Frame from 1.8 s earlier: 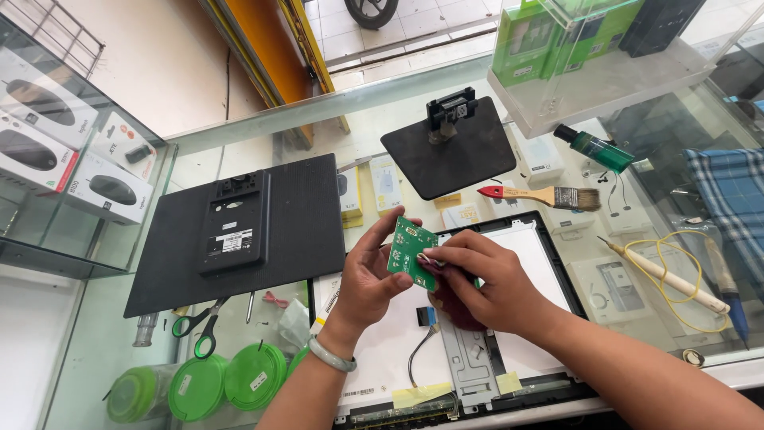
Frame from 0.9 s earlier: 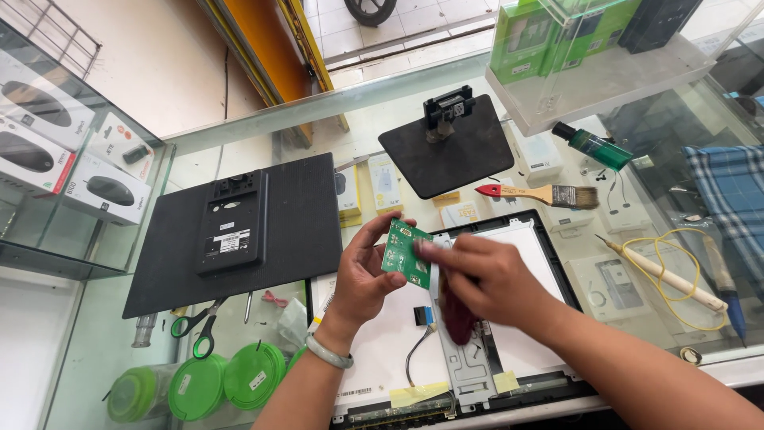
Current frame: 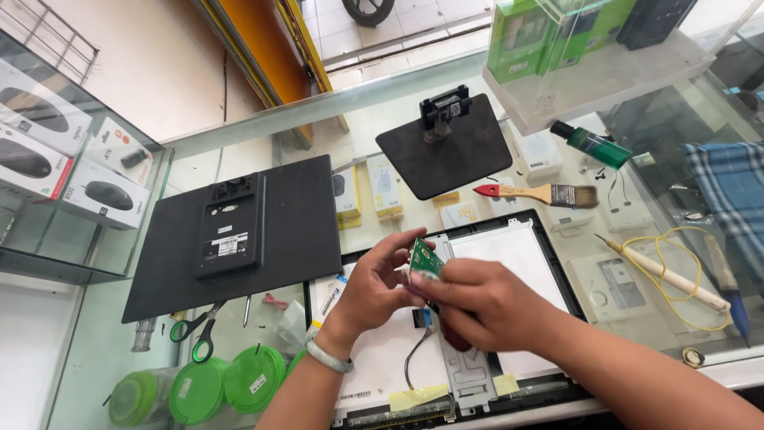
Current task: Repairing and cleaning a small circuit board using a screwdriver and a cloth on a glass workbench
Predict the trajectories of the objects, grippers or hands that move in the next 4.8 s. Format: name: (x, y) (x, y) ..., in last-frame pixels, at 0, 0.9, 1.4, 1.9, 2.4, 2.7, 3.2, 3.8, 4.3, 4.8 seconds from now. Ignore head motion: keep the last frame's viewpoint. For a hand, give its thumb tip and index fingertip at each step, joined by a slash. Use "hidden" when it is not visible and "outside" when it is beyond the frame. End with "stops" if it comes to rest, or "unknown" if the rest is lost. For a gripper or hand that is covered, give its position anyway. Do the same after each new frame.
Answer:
small green circuit board: (425, 264) (418, 273) (421, 282) (421, 279) (422, 282) (420, 279) (424, 284) (413, 262) (418, 267) (425, 267)
maroon and patterned cloth: (451, 322) (451, 277) (446, 278) (448, 280) (448, 274) (447, 273) (452, 278) (447, 263) (449, 257) (459, 259)
left hand: (428, 310)/(421, 233) (387, 254)/(429, 247) (396, 250)/(432, 246) (396, 255)/(422, 248) (399, 254)/(426, 257) (396, 253)/(424, 256) (403, 259)/(422, 256) (424, 305)/(381, 224) (436, 308)/(386, 226) (443, 300)/(415, 228)
right hand: (442, 298)/(413, 286) (458, 257)/(434, 246) (448, 272)/(419, 263) (452, 275)/(420, 265) (450, 272)/(416, 258) (450, 270)/(417, 259) (452, 265)/(424, 249) (471, 230)/(448, 214) (474, 232)/(456, 223) (447, 247)/(449, 233)

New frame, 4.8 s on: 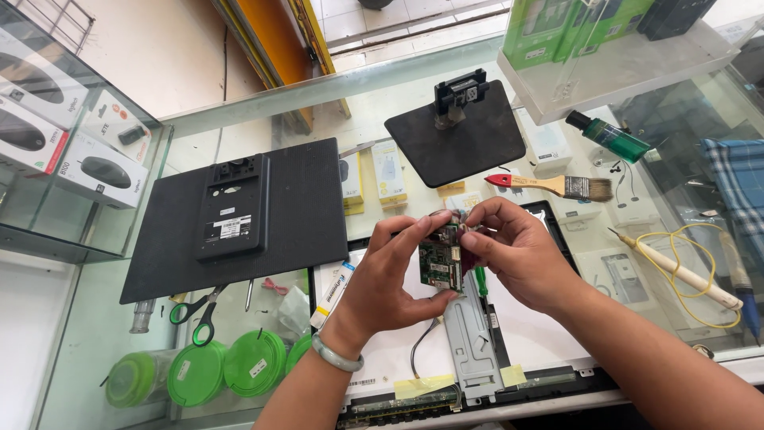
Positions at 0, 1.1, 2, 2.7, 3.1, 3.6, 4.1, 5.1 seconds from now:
small green circuit board: (441, 256) (443, 240) (420, 252) (425, 259) (410, 243) (405, 252) (416, 262) (430, 252)
maroon and patterned cloth: (473, 248) (471, 234) (462, 246) (443, 239) (432, 242) (432, 243) (439, 254) (453, 244)
left hand: (456, 290)/(433, 215) (469, 281)/(420, 202) (396, 234)/(424, 204) (412, 253)/(430, 219) (392, 242)/(414, 212) (376, 233)/(410, 214) (390, 237)/(428, 223) (421, 248)/(427, 211)
right hand: (462, 236)/(463, 222) (463, 237)/(483, 229) (450, 256)/(465, 248) (444, 268)/(432, 249) (441, 294)/(409, 276) (449, 280)/(411, 270) (445, 278)/(414, 260) (447, 263)/(451, 254)

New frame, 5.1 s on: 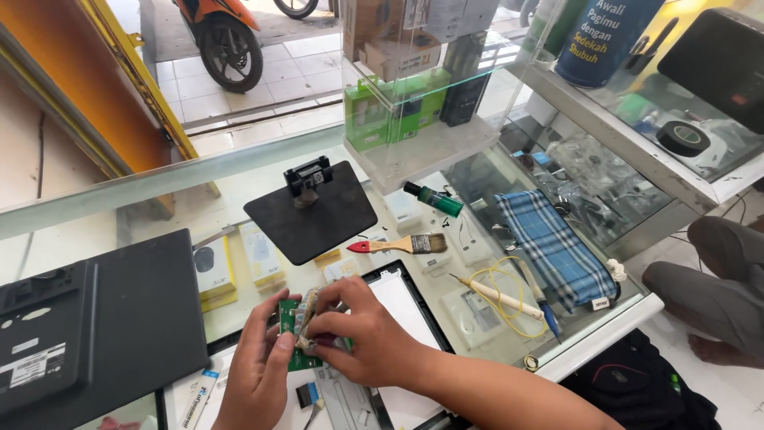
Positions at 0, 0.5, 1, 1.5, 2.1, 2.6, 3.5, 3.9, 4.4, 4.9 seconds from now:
small green circuit board: (296, 334) (287, 311) (301, 316) (306, 315) (309, 316) (306, 315) (317, 320) (336, 339) (306, 310) (292, 314)
maroon and patterned cloth: (313, 322) (312, 309) (330, 317) (331, 318) (338, 313) (332, 278) (349, 271) (339, 297) (345, 276) (325, 318)
left hand: (285, 333)/(289, 292) (287, 329)/(275, 284) (304, 341)/(286, 301) (300, 340)/(294, 302) (304, 340)/(292, 296) (301, 337)/(284, 291) (303, 341)/(292, 292) (324, 359)/(316, 304) (289, 331)/(277, 288) (302, 332)/(271, 287)
right hand: (310, 344)/(311, 334) (314, 327)/(303, 321) (307, 345)/(324, 293) (306, 352)/(317, 282) (318, 329)/(323, 271) (340, 288)/(343, 248) (364, 260)/(351, 242) (319, 315)/(318, 285) (342, 290)/(345, 250) (322, 326)/(313, 312)

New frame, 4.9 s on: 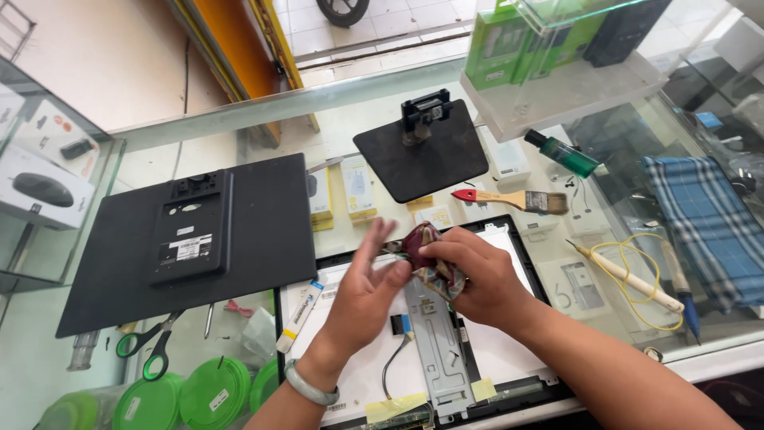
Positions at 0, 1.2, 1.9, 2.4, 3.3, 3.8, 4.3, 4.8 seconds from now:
small green circuit board: (400, 247) (367, 263) (359, 251) (362, 253) (367, 259) (386, 256) (402, 269) (396, 267)
maroon and patterned cloth: (432, 258) (465, 281) stops
green bottle with black cap: (565, 154) (554, 149) (508, 199) (501, 214) (499, 231) (463, 215) (441, 239) (440, 241)
left hand: (409, 267)/(379, 219) (324, 248)/(361, 216) (325, 224)/(367, 208) (331, 225)/(371, 210) (333, 228)/(375, 218) (348, 233)/(379, 212) (369, 242)/(398, 218) (363, 239)/(393, 217)
right hand: (427, 265)/(423, 249) (547, 162)/(569, 144) (529, 169)/(487, 165) (521, 186)/(475, 175) (508, 188)/(468, 198) (455, 229)/(479, 196) (439, 247)/(437, 227) (441, 245)/(435, 231)

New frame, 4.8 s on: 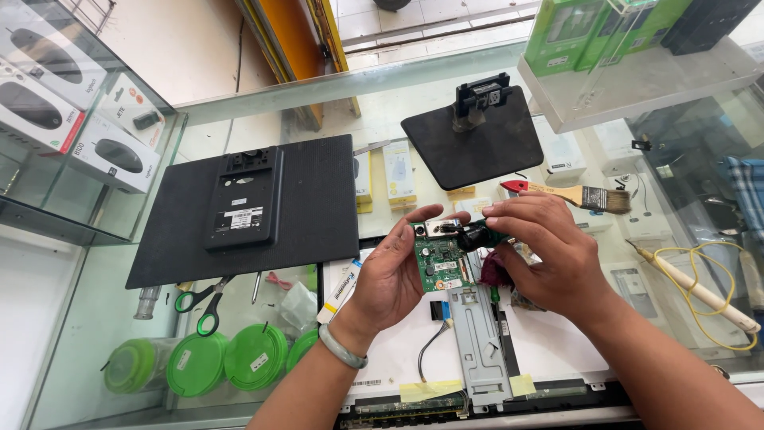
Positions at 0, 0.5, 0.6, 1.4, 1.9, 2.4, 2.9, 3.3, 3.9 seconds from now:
small green circuit board: (441, 256) (449, 260) (450, 260) (456, 261) (452, 260) (446, 259) (438, 256) (436, 251) (412, 243)
green bottle with black cap: (492, 233) (491, 235) (491, 234) (509, 224) (515, 230) (562, 184) (693, 132) (695, 140) (685, 142)
left hand: (409, 225)/(440, 205) (415, 230)/(444, 208) (415, 231)/(444, 207) (419, 238)/(442, 208) (417, 238)/(440, 202) (407, 239)/(429, 196) (401, 237)/(420, 199) (398, 234)/(416, 196) (374, 221)/(402, 196)
right hand: (490, 237)/(487, 222) (490, 238)/(477, 227) (488, 239)/(477, 231) (490, 241)/(475, 246) (498, 236)/(510, 213) (549, 183)/(582, 138) (680, 151)/(716, 94) (669, 145)/(745, 98) (491, 267)/(475, 244)

